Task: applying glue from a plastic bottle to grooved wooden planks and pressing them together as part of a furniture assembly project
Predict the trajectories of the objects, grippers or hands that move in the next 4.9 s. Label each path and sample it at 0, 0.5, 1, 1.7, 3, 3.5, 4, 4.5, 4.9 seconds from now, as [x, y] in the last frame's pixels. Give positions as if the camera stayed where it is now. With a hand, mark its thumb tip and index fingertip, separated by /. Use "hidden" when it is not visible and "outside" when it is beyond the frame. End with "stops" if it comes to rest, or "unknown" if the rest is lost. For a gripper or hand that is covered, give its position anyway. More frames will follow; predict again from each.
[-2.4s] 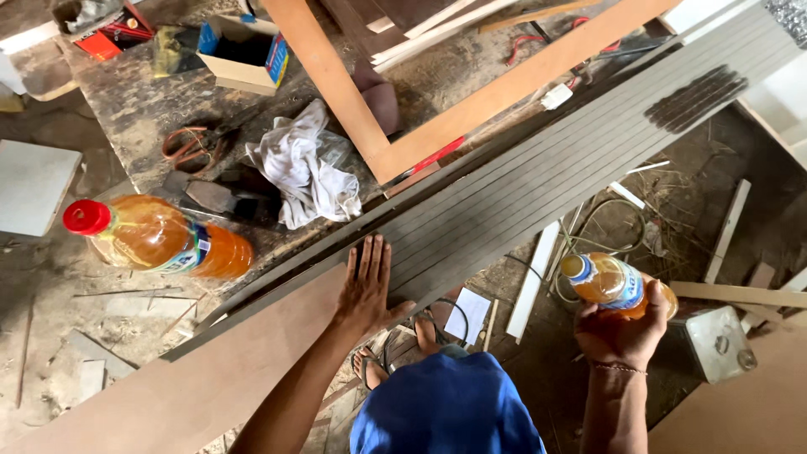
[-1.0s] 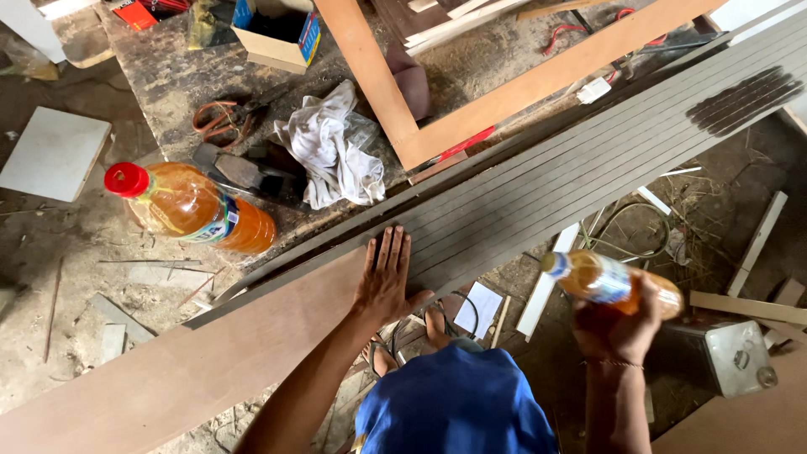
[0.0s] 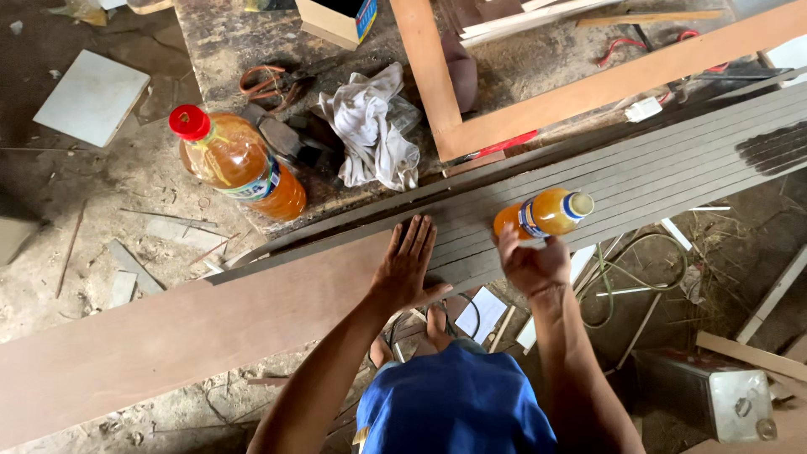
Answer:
left hand: [448, 291]/[434, 229] [448, 293]/[434, 229] [447, 292]/[432, 230] [454, 299]/[430, 227] [450, 301]/[425, 223] [454, 296]/[426, 222] [452, 296]/[426, 222] [451, 296]/[426, 220] [429, 291]/[426, 219]
right hand: [551, 238]/[508, 226] [444, 295]/[453, 262] [441, 291]/[450, 260] [443, 261]/[436, 230] [450, 305]/[453, 271] [449, 302]/[448, 269] [446, 304]/[448, 269] [445, 302]/[449, 268] [431, 285]/[441, 246]

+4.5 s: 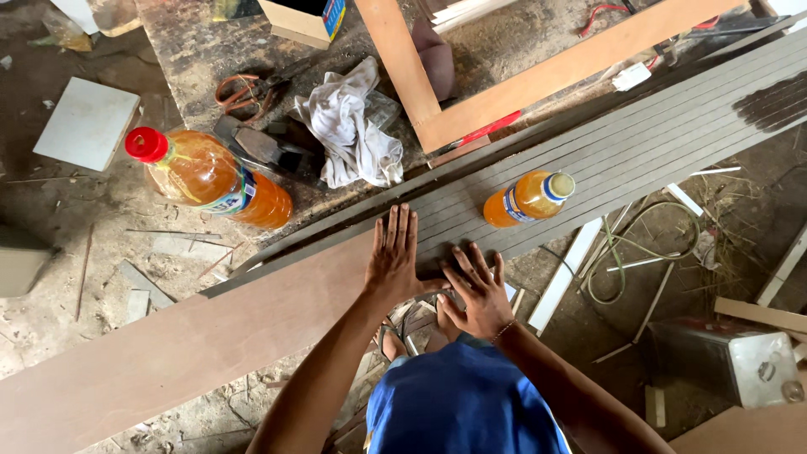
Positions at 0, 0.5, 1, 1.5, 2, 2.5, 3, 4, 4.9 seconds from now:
left hand: [445, 289]/[413, 216] [424, 286]/[413, 215] [425, 287]/[413, 216] [446, 291]/[414, 217] [446, 291]/[414, 216] [449, 292]/[413, 216] [449, 292]/[414, 216] [446, 291]/[414, 216] [438, 299]/[414, 221]
right hand: [439, 296]/[440, 263] [422, 281]/[429, 241] [424, 280]/[428, 240] [437, 307]/[443, 268] [434, 303]/[442, 267] [439, 310]/[448, 273] [437, 303]/[450, 265] [430, 260]/[422, 227] [435, 263]/[427, 228]

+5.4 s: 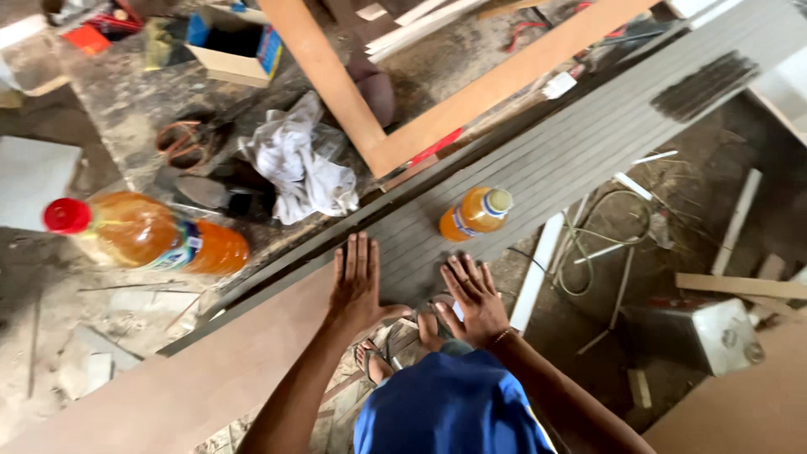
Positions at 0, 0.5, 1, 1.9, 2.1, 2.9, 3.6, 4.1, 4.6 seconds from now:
small plastic bottle of amber glue with blue label: [474, 214] [472, 214] [491, 209] [503, 151] [538, 133] [533, 131] [516, 166] [528, 173] [464, 228]
right hand: [439, 305]/[442, 267] [509, 206]/[453, 242] [490, 197]/[484, 188] [476, 161]/[493, 160] [506, 141]/[530, 133] [500, 142]/[525, 130] [490, 178]/[509, 171] [500, 183]/[522, 173] [451, 238]/[468, 223]

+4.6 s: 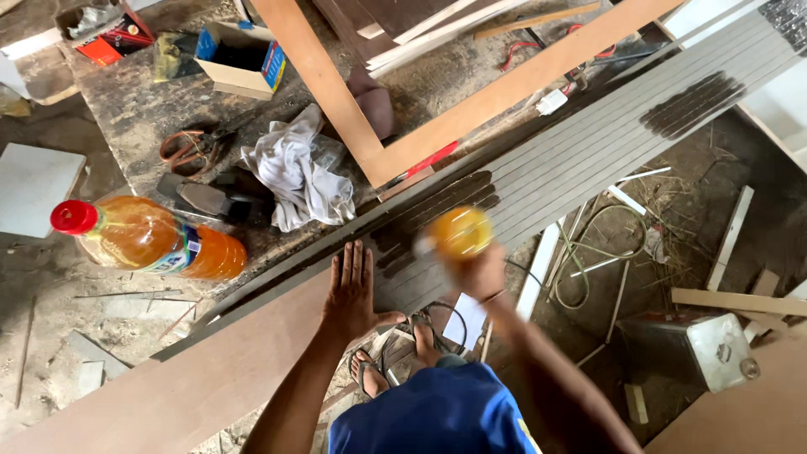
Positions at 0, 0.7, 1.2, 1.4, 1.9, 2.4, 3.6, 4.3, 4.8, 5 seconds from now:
small plastic bottle of amber glue with blue label: [455, 236] [516, 220] [438, 279] [556, 210] [487, 257] [431, 315] [490, 271] [446, 296] [446, 293] [407, 330]
left hand: [405, 323]/[367, 252] [405, 321]/[368, 249] [403, 320]/[367, 250] [404, 323]/[365, 251] [401, 324]/[364, 252] [401, 323]/[364, 252] [400, 320]/[363, 249] [372, 327]/[335, 267] stops
right hand: [443, 246]/[459, 232] [485, 241]/[513, 221] [430, 293]/[447, 260] [522, 221]/[549, 213] [468, 276]/[495, 247] [421, 330]/[432, 288] [460, 279]/[493, 263] [412, 309]/[440, 291] [417, 311]/[446, 289] [379, 337]/[406, 313]

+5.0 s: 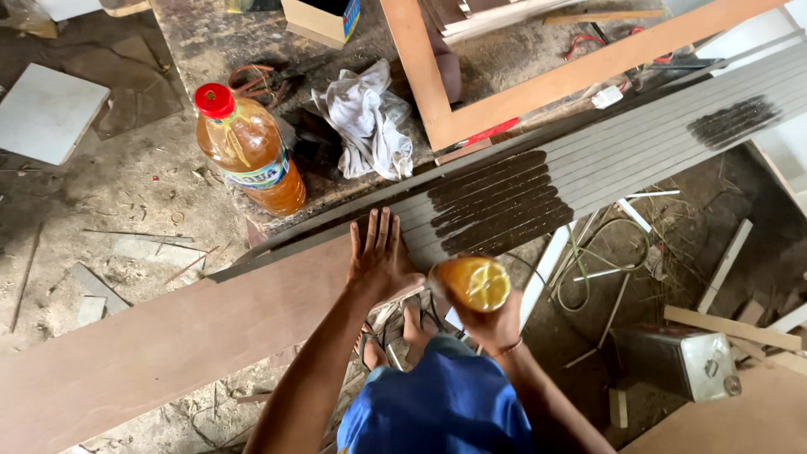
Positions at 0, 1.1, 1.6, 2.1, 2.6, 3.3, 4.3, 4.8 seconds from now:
small plastic bottle of amber glue with blue label: [470, 282] [499, 215] [489, 204] [463, 194] [462, 184] [431, 178] [431, 192] [291, 247]
left hand: [422, 284]/[395, 218] [420, 283]/[395, 220] [421, 284]/[394, 219] [421, 282]/[393, 219] [422, 280]/[392, 219] [423, 281]/[393, 217] [262, 317]/[223, 279] [245, 324]/[209, 284]
right hand: [443, 285]/[469, 267] [471, 226]/[496, 212] [465, 217]/[489, 202] [444, 207]/[468, 186] [443, 201]/[469, 174] [414, 190]/[431, 176] [411, 205]/[434, 188] [267, 260]/[290, 250]

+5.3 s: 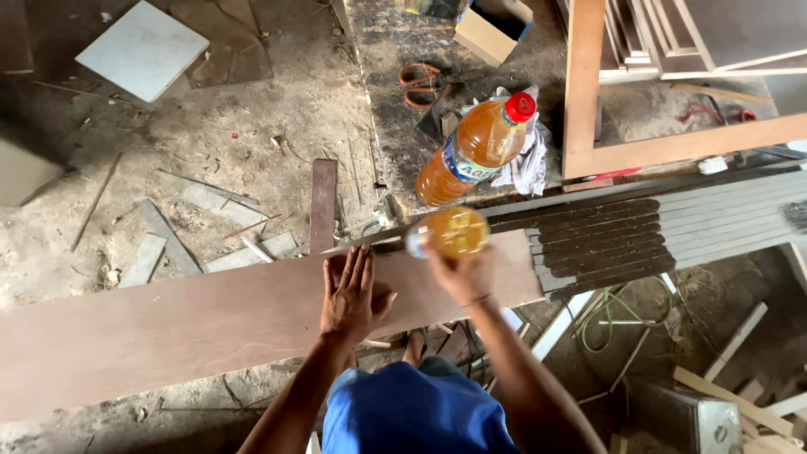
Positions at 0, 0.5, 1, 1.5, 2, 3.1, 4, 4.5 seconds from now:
small plastic bottle of amber glue with blue label: [448, 235] [520, 220] [392, 236] [543, 249] [606, 223] [594, 232] [583, 245] [624, 255]
left hand: [391, 296]/[371, 253] [390, 295]/[370, 254] [352, 311]/[334, 286] [432, 320]/[429, 298] [538, 275]/[532, 243] [512, 294]/[507, 270] [521, 302]/[518, 276] [534, 315]/[534, 285]
right hand: [423, 240]/[440, 235] [496, 221]/[521, 218] [372, 253]/[391, 233] [526, 247]/[534, 233] [587, 229]/[613, 210] [576, 240]/[608, 218] [565, 253]/[591, 237] [603, 252]/[638, 243]

